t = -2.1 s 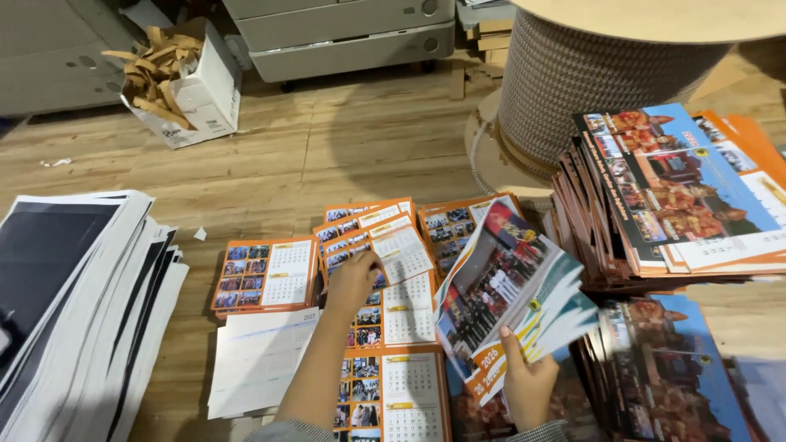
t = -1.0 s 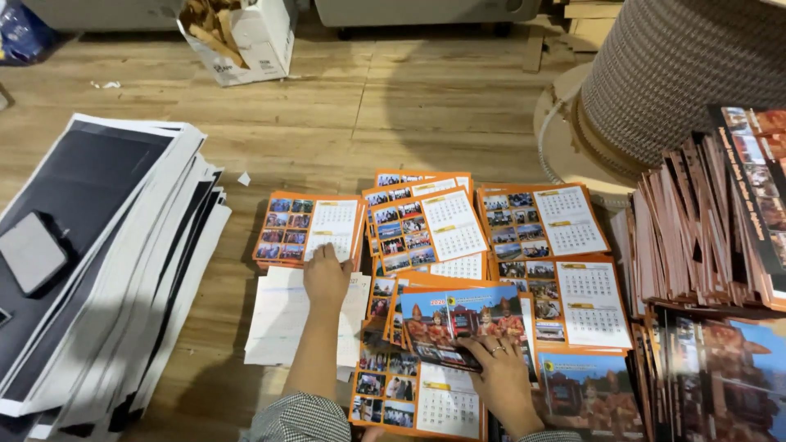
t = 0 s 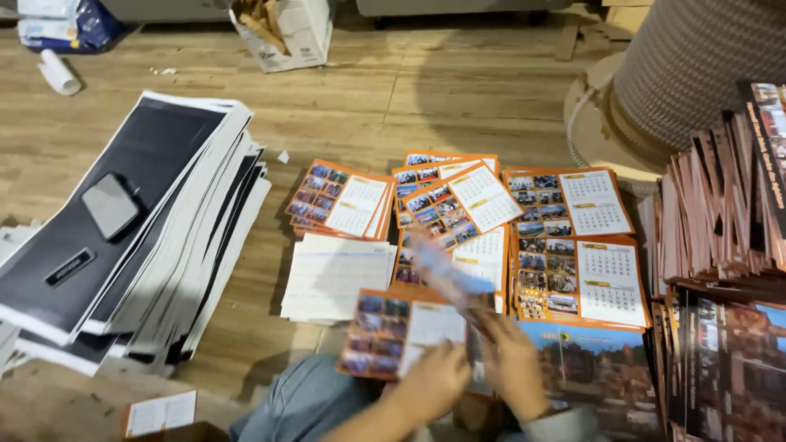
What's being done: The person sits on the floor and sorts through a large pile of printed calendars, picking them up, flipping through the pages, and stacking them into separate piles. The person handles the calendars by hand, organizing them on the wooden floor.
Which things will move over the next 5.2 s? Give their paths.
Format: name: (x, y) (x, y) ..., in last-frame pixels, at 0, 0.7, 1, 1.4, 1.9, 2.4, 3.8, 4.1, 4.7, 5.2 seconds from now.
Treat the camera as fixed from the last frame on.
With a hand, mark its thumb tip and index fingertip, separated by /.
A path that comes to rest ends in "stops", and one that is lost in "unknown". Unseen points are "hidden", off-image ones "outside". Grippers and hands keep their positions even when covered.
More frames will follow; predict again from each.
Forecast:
collated calendar set with blue cover: (448, 280) (435, 350) (432, 354) (431, 349) (443, 340) (423, 360) (437, 366) (449, 352) (619, 354) (748, 391)
white year-overview calendar sheet: (338, 279) (338, 279) (338, 279) (331, 277) (333, 287) (380, 365) hidden hidden hidden hidden
left hand: (460, 373)/(458, 368) (379, 363)/(381, 350) (337, 319)/(340, 301) (331, 315)/(335, 303) (318, 305)/(324, 300) (392, 388)/(390, 386) (385, 367)/(383, 333) (402, 355)/(393, 323) (409, 352)/(412, 335) (410, 354)/(413, 343)
right hand: (490, 340)/(478, 311) (436, 392)/(440, 373) (445, 388)/(444, 383) (447, 385)/(460, 369) (459, 381)/(473, 377) (449, 386)/(445, 370) (498, 379)/(518, 345) (484, 368)/(506, 347) (683, 388)/(720, 372) outside

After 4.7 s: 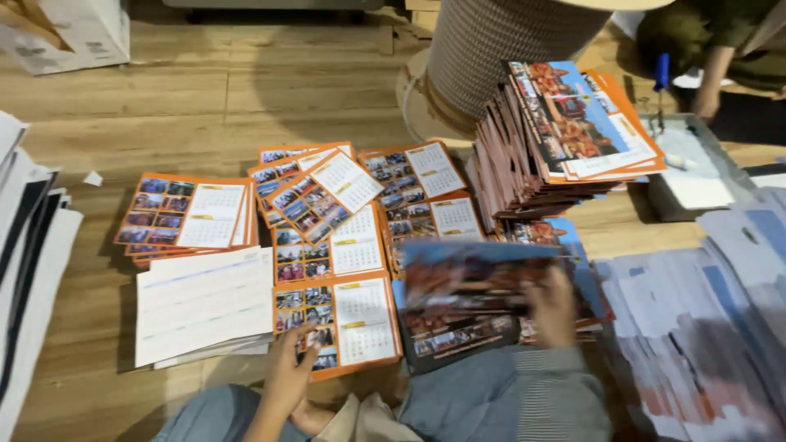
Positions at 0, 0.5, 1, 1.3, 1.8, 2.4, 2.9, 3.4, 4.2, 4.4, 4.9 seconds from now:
collated calendar set with blue cover: (481, 280) (557, 276) (552, 269) (548, 267) (553, 272) stops
calendar set with blue temple cover: (457, 329) (457, 329) (457, 329) (457, 329) (457, 329) (463, 305) (466, 304) (460, 244) (458, 223) (467, 218) (468, 198)
left hand: (316, 342)/(314, 325) (318, 343)/(317, 332) (322, 341)/(322, 335) (321, 342)/(322, 335) (427, 365)/(429, 319) (426, 352)/(449, 335) (433, 355)/(450, 336) (412, 244)/(393, 226) (409, 264)/(405, 269) (423, 247)/(424, 253) (342, 218)/(319, 203)
right hand: (524, 287)/(541, 268) (580, 313)/(577, 306) (597, 294)/(592, 309) (600, 310)/(572, 312) (556, 320)/(587, 306) (589, 283)/(603, 271) (502, 280)/(490, 278) (487, 247)/(482, 244) (441, 258)/(435, 242) (433, 256)/(435, 240) (471, 227)/(469, 226)

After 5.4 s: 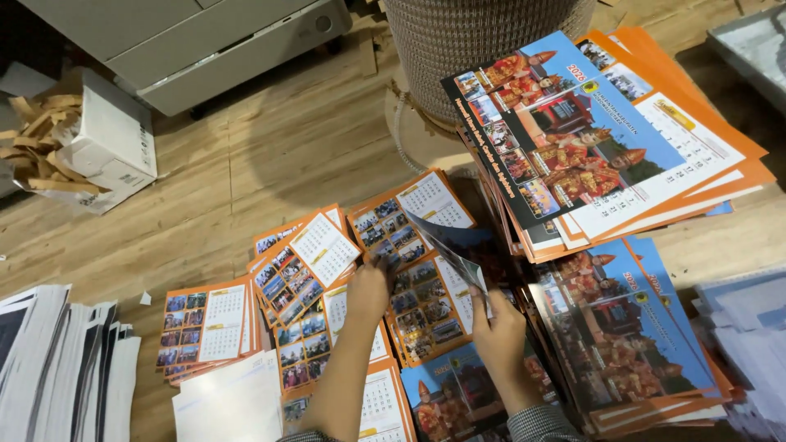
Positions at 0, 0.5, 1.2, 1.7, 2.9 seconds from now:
calendar set with blue temple cover: (457, 253) (456, 253) (432, 287) (392, 398) outside
orange calendar page with photo grid: (409, 221) (409, 220) (418, 302) hidden hidden
left hand: (382, 276)/(384, 264) (364, 277)/(372, 279) (415, 318)/(416, 286) outside/(304, 415) outside
right hand: (473, 295)/(483, 320) (475, 294)/(485, 321) (459, 320)/(437, 306) (392, 423)/(373, 415) outside

